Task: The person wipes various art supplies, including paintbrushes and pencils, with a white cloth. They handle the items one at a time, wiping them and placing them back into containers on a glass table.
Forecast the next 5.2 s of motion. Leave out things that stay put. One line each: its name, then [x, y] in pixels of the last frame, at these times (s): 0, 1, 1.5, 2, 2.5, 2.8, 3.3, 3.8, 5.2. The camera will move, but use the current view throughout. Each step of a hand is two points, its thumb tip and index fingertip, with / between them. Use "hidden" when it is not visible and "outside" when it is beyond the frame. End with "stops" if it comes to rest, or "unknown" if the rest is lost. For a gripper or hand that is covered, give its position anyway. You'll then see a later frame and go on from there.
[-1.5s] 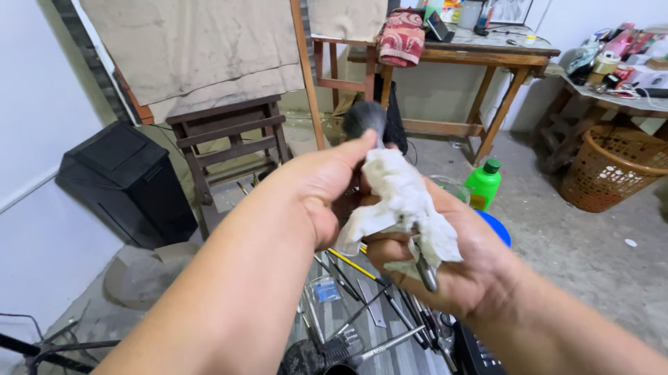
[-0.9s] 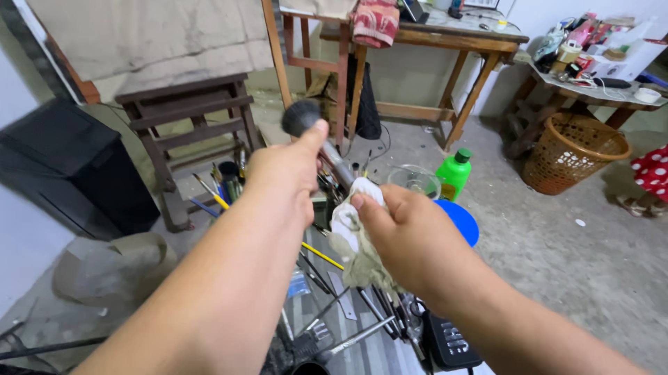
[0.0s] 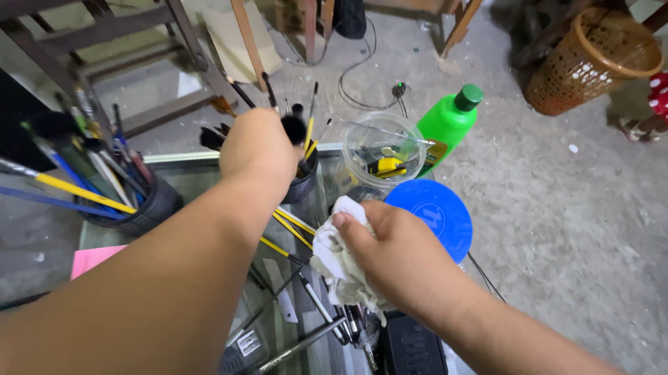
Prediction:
white cloth: [342, 255] [363, 338] [364, 341] [365, 336] [294, 268] [241, 290] [258, 318] hidden [473, 259]
large fluffy black brush: [295, 141] [290, 190] stops
small makeup brush with grey handle: hidden [336, 253] [336, 253] [288, 238] [254, 203] [177, 166] [175, 165] [393, 352] [558, 272]
left hand: [299, 152]/[281, 136] [340, 262]/[327, 266] [347, 245]/[326, 247] [299, 242]/[279, 237] [271, 189]/[273, 218] [184, 71]/[213, 130] [229, 41]/[239, 105] [249, 6]/[329, 75] [491, 324]/[458, 314]
right hand: [334, 218]/[336, 236] [360, 345]/[362, 326] [364, 344]/[365, 328] [360, 322]/[354, 319] [331, 211]/[269, 222] [253, 238]/[193, 233] [242, 232]/[187, 229] unknown

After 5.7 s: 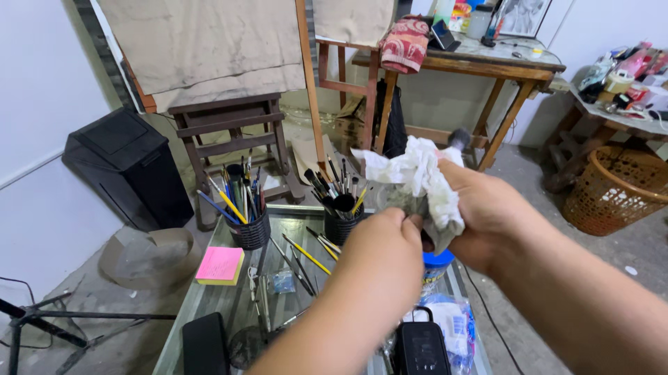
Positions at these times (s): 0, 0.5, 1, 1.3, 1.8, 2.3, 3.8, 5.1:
white cloth: [420, 185] [394, 252] [394, 252] [383, 241] [361, 225] [348, 214] [328, 241] [374, 289]
small makeup brush with grey handle: [436, 187] [420, 254] [419, 268] [405, 254] [380, 226] [377, 195] [320, 165] [336, 189]
left hand: [423, 222]/[434, 244] [407, 281]/[420, 311] [411, 285]/[424, 311] [400, 284]/[410, 316] [369, 261]/[378, 282] [363, 248]/[361, 261] [320, 131]/[329, 152] [334, 178]/[326, 175]
right hand: [439, 167]/[412, 170] [420, 233]/[401, 243] [422, 235]/[403, 251] [411, 214]/[384, 228] [391, 201]/[363, 213] [373, 186]/[342, 202] [332, 177]/[302, 194] [361, 255]/[367, 281]

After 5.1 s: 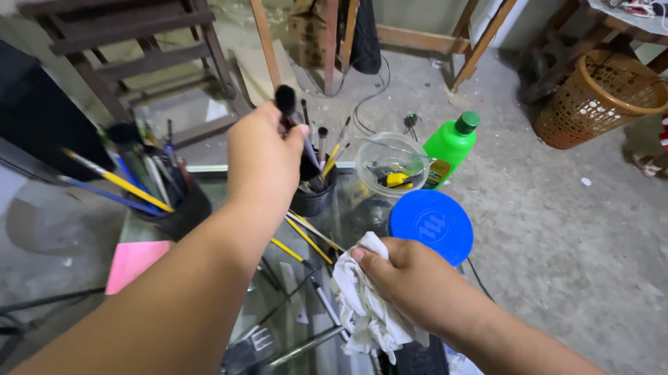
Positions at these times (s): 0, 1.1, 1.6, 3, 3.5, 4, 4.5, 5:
white cloth: [367, 297] [340, 322] [350, 322] [232, 125] [163, 150] [232, 97] [258, 36] [249, 133]
small makeup brush with grey handle: [307, 146] [314, 175] stops
yellow paintbrush: [289, 251] [289, 251] [275, 246] [117, 239] hidden [52, 193] [125, 250] [118, 213]
left hand: [303, 129]/[290, 123] [263, 264]/[274, 241] [286, 266]/[266, 251] [263, 197]/[295, 226] [149, 236]/[144, 175] [205, 217]/[219, 270] [227, 242]/[243, 263] [228, 236]/[250, 242]
right hand: [348, 251]/[356, 282] [321, 285]/[333, 307] [340, 281]/[339, 309] [232, 53]/[174, 92] [190, 89]/[149, 87] [246, 18]/[187, 20] outside [280, 48]/[227, 44]

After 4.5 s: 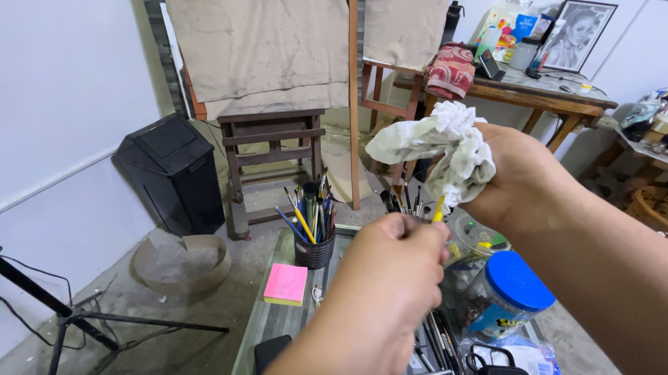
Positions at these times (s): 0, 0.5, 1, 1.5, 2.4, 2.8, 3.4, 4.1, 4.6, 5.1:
white cloth: [444, 151] [430, 190] [424, 235] [427, 254] [426, 266] [416, 253] [421, 312] [436, 263] [403, 289] [410, 284]
yellow paintbrush: [439, 208] [449, 191] [428, 223] [436, 223] [434, 251] [421, 238] [399, 222] [443, 257] [399, 223] [407, 208]
left hand: [447, 223]/[446, 238] [435, 228]/[430, 241] [435, 146]/[427, 160] [430, 153]/[419, 167] [435, 169]/[424, 190] [414, 165]/[414, 186] [371, 150]/[367, 168] [446, 173]/[438, 187] [386, 146]/[381, 167] [410, 177]/[409, 194]
right hand: [448, 118]/[426, 108] [457, 156]/[429, 153] [430, 185]/[398, 193] [443, 212]/[413, 212] [436, 217]/[408, 229] [418, 200]/[387, 210] [426, 253]/[387, 267] [435, 208]/[402, 216] [417, 234]/[385, 248] [422, 230]/[392, 240]

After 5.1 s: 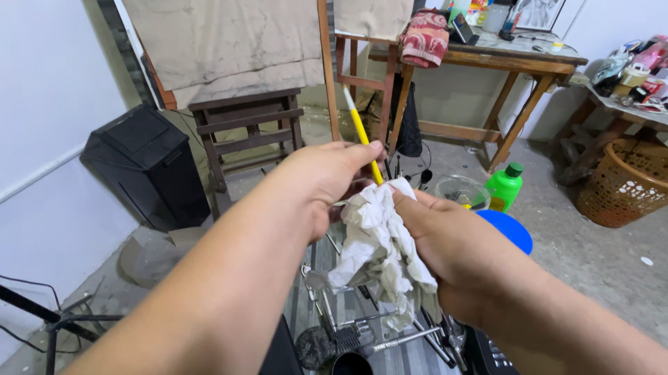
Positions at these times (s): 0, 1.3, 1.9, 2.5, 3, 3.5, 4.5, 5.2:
white cloth: [381, 245] [447, 145] [425, 142] [416, 199] [414, 273] [431, 274] [428, 261] [435, 245]
yellow paintbrush: [376, 172] [402, 140] [421, 185] [422, 206] [407, 232] [392, 198] [385, 190] hidden
left hand: [376, 141]/[377, 158] [404, 140]/[403, 152] [417, 177]/[422, 188] [412, 233]/[406, 228] [398, 203]/[383, 205] [359, 153]/[356, 157] [383, 174]/[379, 167] [298, 244]/[293, 240]
right hand: [388, 190]/[360, 204] [457, 118]/[418, 103] [442, 110]/[415, 110] [434, 170]/[410, 174] [402, 252]/[398, 252] [426, 254]/[426, 256] [425, 242]/[423, 247] [441, 220]/[427, 229]

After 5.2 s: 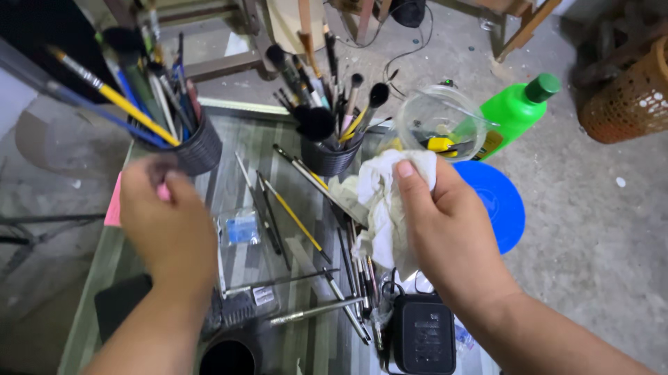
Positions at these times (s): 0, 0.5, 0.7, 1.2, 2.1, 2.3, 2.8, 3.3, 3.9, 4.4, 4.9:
white cloth: [386, 206] [348, 267] [351, 269] [357, 270] [364, 284] [357, 280] [353, 276] [349, 238] [382, 178] [425, 180] hidden
bunch of thin paintbrushes: [277, 214] [277, 214] [277, 214] [274, 233] [291, 229] [285, 228] [267, 212] [208, 211] hidden hidden hidden
left hand: [176, 171]/[168, 162] [270, 231]/[252, 236] [269, 238]/[250, 237] [286, 243]/[268, 240] [306, 230]/[283, 224] [299, 228]/[284, 222] [279, 202]/[267, 206] [258, 174]/[271, 183] [286, 117]/[301, 146] [166, 67]/[246, 119] unknown
right hand: [404, 169]/[381, 177] [348, 231]/[346, 241] [349, 232]/[343, 238] [352, 234]/[352, 242] [356, 245]/[354, 257] [354, 244]/[347, 255] [354, 238]/[345, 250] [372, 197]/[346, 205] [461, 146]/[399, 130] [555, 132]/[377, 30] unknown

